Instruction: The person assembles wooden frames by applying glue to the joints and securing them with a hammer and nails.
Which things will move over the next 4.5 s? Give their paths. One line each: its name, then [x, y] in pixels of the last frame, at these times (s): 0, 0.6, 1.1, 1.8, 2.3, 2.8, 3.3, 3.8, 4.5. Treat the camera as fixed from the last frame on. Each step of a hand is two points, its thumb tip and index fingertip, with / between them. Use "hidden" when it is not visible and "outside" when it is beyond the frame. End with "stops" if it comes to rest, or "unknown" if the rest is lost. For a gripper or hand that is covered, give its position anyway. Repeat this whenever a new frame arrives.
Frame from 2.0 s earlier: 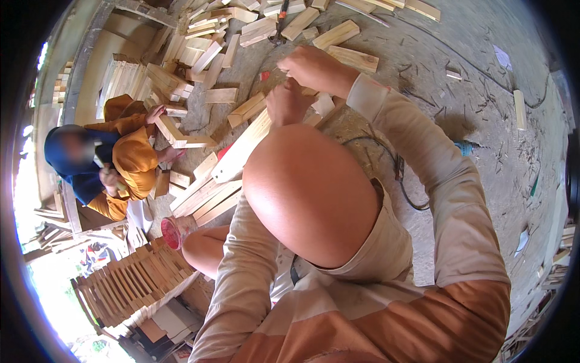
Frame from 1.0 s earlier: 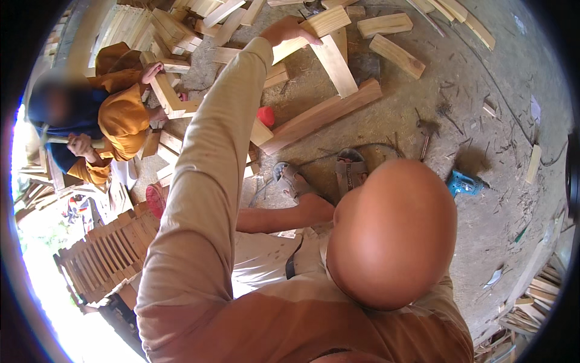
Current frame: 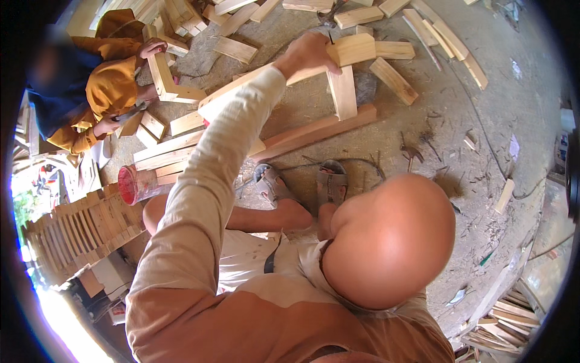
wooden frame: [304, 74] [298, 126] [298, 115] [294, 114] [282, 120] [286, 119] [284, 120] [285, 117] [287, 112]
claw hammer with black grip: [499, 178] hidden [440, 121] [554, 120] [411, 143] [486, 185] hidden [479, 124] [433, 124]
left hand: [336, 75]/[325, 52] [360, 115]/[356, 102] [357, 107]/[355, 95] [356, 113]/[357, 91] [347, 114]/[350, 97] [342, 115]/[344, 97] [342, 116]/[346, 96] [344, 114]/[348, 92] [347, 113]/[350, 92]
right hand: [376, 226]/[378, 217] [530, 273]/[535, 254] [433, 198]/[442, 196] [531, 230]/[527, 217] [412, 189]/[422, 183] [513, 256]/[524, 198] unknown

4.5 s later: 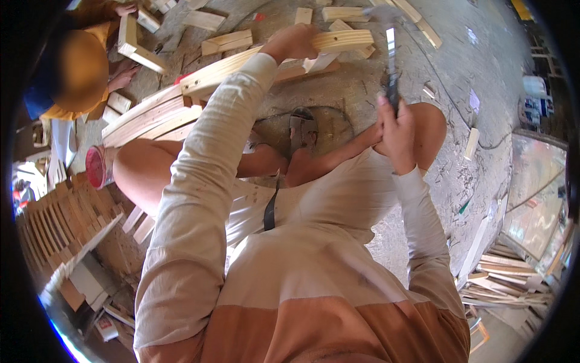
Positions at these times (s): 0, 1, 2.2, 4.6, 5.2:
wooden frame: [258, 57] [280, 53] stops
claw hammer with black grip: [391, 56] [348, 39] [350, 34] hidden [429, 92]
long rusty nail: hidden hidden hidden [323, 40] [293, 17]
left hand: [313, 55]/[314, 39] [275, 116]/[280, 111] [286, 115]/[285, 110] [303, 43]/[306, 39] [296, 24]/[294, 26]
right hand: [379, 98]/[381, 108] [346, 64]/[357, 64] [346, 62]/[358, 62] unknown

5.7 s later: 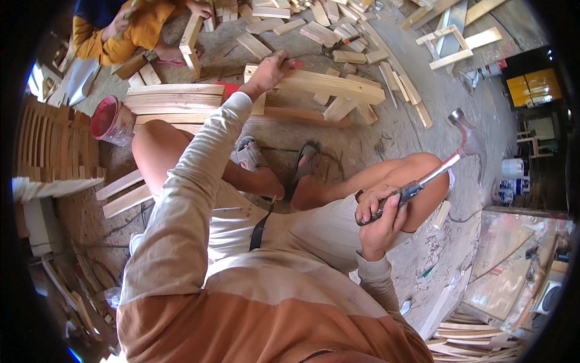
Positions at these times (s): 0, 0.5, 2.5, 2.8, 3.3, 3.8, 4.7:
wooden frame: [313, 84] [310, 89] [289, 81] stops
claw hammer with black grip: [433, 174] [394, 137] [478, 11] [318, 82] [378, 35] [344, 56] [303, 86]
long rusty nail: hidden hidden [248, 76] [239, 80] [237, 75] [235, 77] [227, 75]
left hand: [291, 61]/[287, 61] [290, 72]/[286, 70] [232, 82]/[236, 76] [232, 81]/[236, 75] [225, 81]/[228, 75] [224, 81]/[227, 76] [222, 79]/[220, 79]
right hand: [395, 195]/[383, 195] [355, 164]/[352, 166] [439, 25]/[424, 33] [335, 91]/[338, 99] [360, 70]/[358, 74] outside [297, 121]/[304, 126]

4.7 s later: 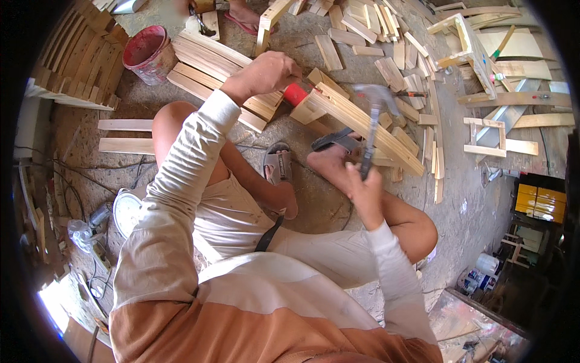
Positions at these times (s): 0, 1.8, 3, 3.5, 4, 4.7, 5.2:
wooden frame: [361, 123] [367, 121] [414, 142] [406, 141] [404, 140] [382, 141] [373, 119]
claw hammer with black grip: [372, 134] [408, 172] [425, 272] [488, 210] [475, 175] [464, 172] [437, 128]
left hand: [296, 80]/[293, 78] [324, 111]/[307, 89] [411, 135]/[408, 121] [401, 137]/[405, 123] [402, 134]/[407, 122] [400, 151]/[403, 133] [404, 145]/[404, 137]
right hand: [350, 166]/[353, 172] [379, 188]/[378, 195] [394, 269]/[400, 255] [473, 229]/[472, 222] [462, 199]/[459, 204] [453, 200]/[450, 208] [433, 158]/[433, 161]

